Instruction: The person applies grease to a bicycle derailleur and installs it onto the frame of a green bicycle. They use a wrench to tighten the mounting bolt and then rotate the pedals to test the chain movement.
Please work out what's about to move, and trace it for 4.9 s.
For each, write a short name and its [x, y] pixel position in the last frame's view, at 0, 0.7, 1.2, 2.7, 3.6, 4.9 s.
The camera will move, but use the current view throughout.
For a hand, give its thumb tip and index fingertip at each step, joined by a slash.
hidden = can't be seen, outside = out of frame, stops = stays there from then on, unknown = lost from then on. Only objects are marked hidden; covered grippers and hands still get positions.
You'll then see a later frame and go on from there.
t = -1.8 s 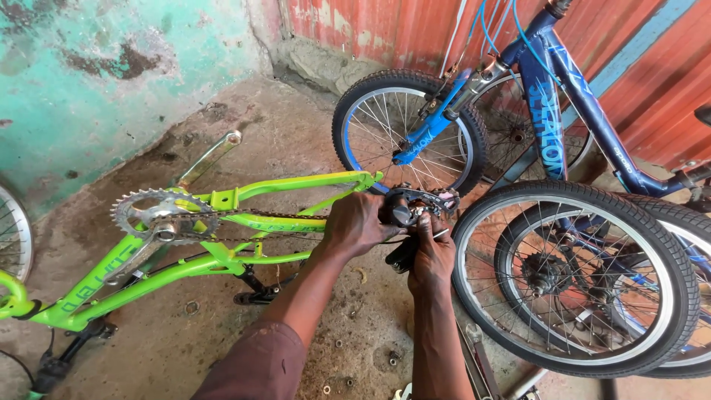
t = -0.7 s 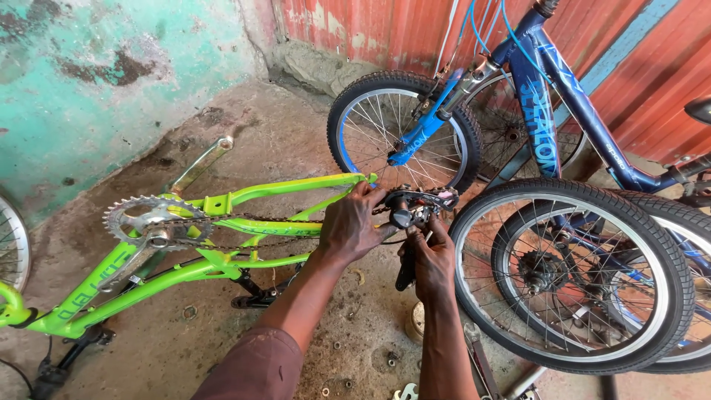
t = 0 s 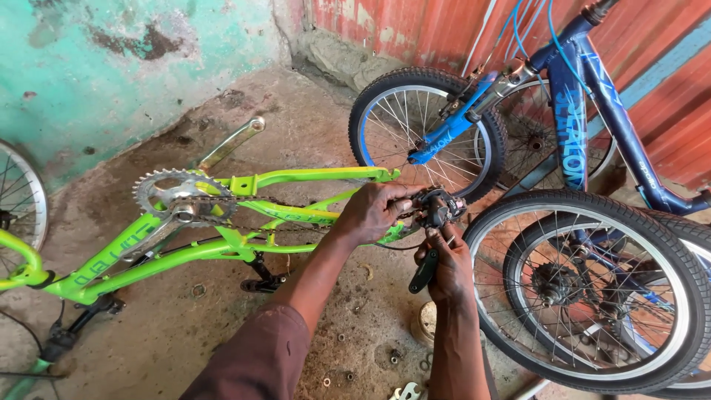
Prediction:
black folding hex key multi-tool: [423, 271] [418, 270] [420, 267] [433, 267] hidden [439, 286]
left hand: [404, 200]/[420, 186] [396, 203]/[408, 191] [409, 233]/[409, 181] [411, 227]/[404, 225] [414, 220]/[410, 183] [425, 221]/[405, 189]
right hand: [431, 227]/[432, 214] [424, 228]/[432, 210] [423, 226]/[436, 211] [425, 229]/[435, 217] [424, 227]/[444, 207] [499, 268]/[469, 266]

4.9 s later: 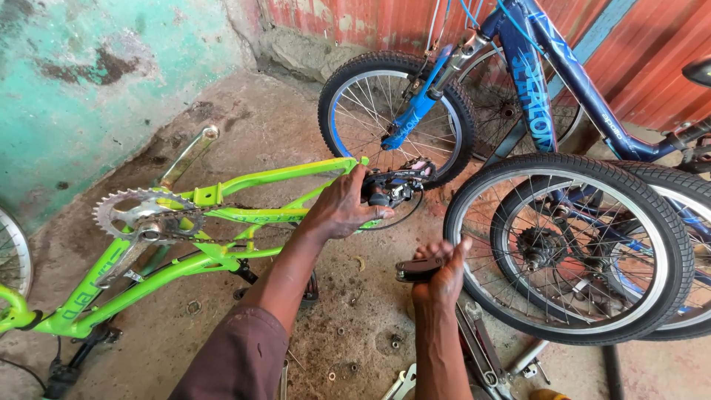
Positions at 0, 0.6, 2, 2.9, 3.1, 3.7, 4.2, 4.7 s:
black folding hex key multi-tool: [418, 269] [387, 259] [386, 254] [391, 237] [400, 250] [402, 243] [395, 244] [391, 237]
right hand: [474, 242]/[444, 244] [385, 240]/[383, 235] [400, 221]/[388, 230] [379, 243]/[390, 232] [385, 237]/[390, 229] [390, 233]/[404, 234] [386, 242]/[394, 224] [393, 237]/[392, 224]

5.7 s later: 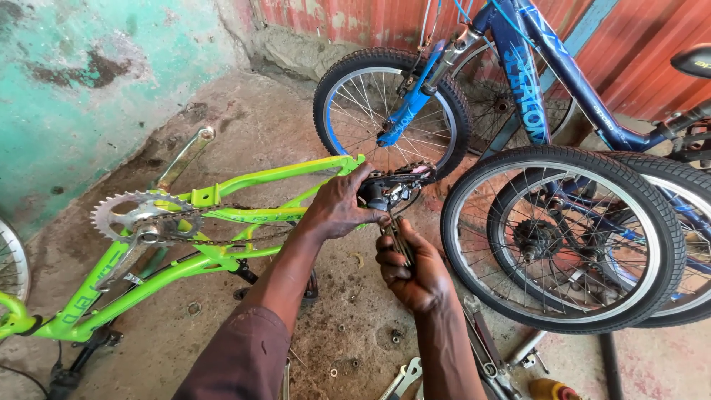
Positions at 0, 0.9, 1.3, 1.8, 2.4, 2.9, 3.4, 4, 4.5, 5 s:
right hand: [406, 221]/[390, 220] [370, 231]/[405, 225] [412, 234]/[387, 235] [381, 246]/[404, 233] [354, 259]/[403, 226] [415, 232]/[381, 238] [410, 229]/[382, 231] [411, 226]/[391, 241] [376, 249]/[396, 234] [400, 224]/[396, 230]

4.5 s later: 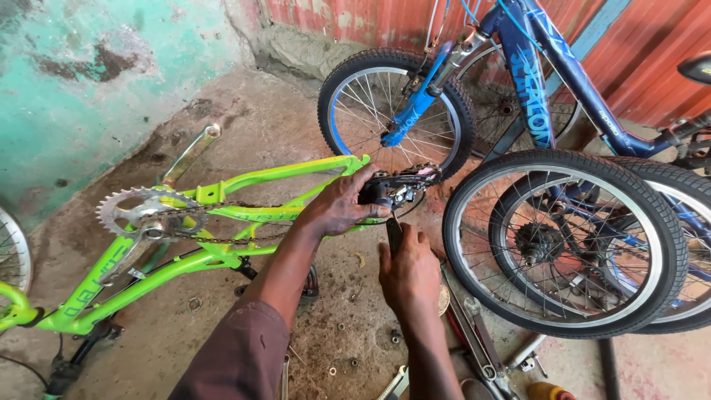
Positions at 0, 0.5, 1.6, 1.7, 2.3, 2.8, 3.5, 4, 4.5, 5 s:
right hand: [381, 247]/[401, 233] [406, 223]/[401, 229] [413, 229]/[390, 238] [416, 233]/[393, 228] [419, 237]/[393, 236] [389, 235]/[391, 245] [415, 225]/[403, 238] [378, 249]/[406, 234] [411, 224]/[408, 230] [416, 223]/[397, 236]

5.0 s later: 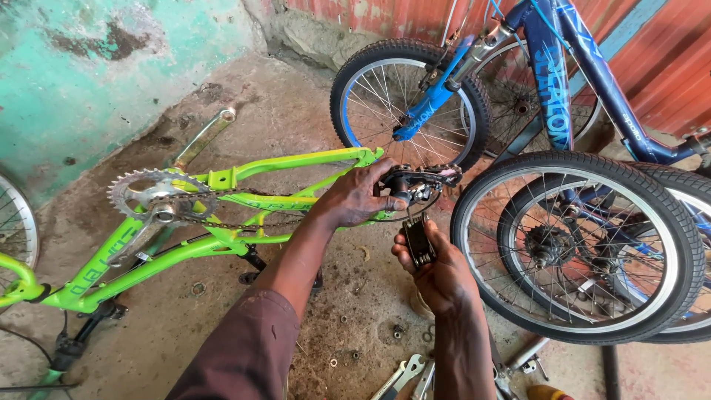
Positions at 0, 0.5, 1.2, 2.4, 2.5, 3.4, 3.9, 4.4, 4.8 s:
black folding hex key multi-tool: [418, 241] [407, 244] [424, 232] [406, 232] [409, 233] [409, 239] [410, 233] [410, 234] [417, 249]
right hand: [432, 220]/[411, 232] [427, 225]/[399, 229] [437, 226]/[414, 221] [383, 242]/[408, 227] [394, 240]/[402, 232] [427, 232]/[392, 227] [398, 236]/[402, 231] [376, 238]/[418, 227] [415, 222]/[399, 232]

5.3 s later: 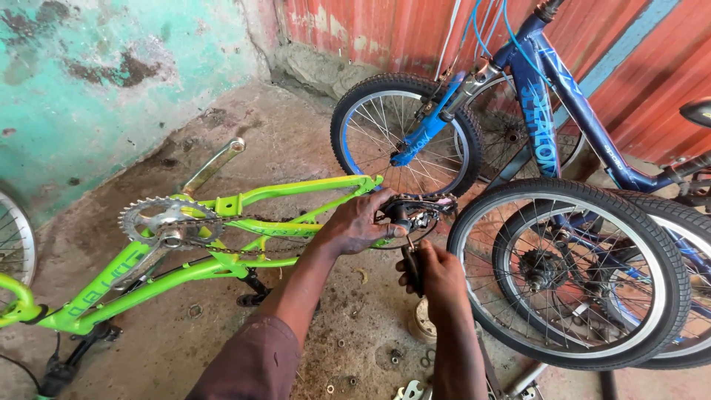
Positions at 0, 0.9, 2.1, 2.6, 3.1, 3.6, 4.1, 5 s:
black folding hex key multi-tool: [413, 267] [404, 266] [416, 251] [416, 255] [413, 253] [408, 287] outside outside
left hand: [401, 230]/[396, 202] [404, 230]/[398, 201] [404, 229]/[398, 198] [404, 230]/[398, 199] [403, 229]/[397, 201] [397, 223]/[392, 195] [389, 213]/[383, 191] [413, 364]/[404, 347]
right hand: [427, 242]/[412, 256] [418, 250]/[394, 251] [406, 251]/[407, 256] [415, 246]/[418, 247] [414, 256]/[407, 243] [414, 273]/[414, 272] outside [444, 321]/[445, 309]

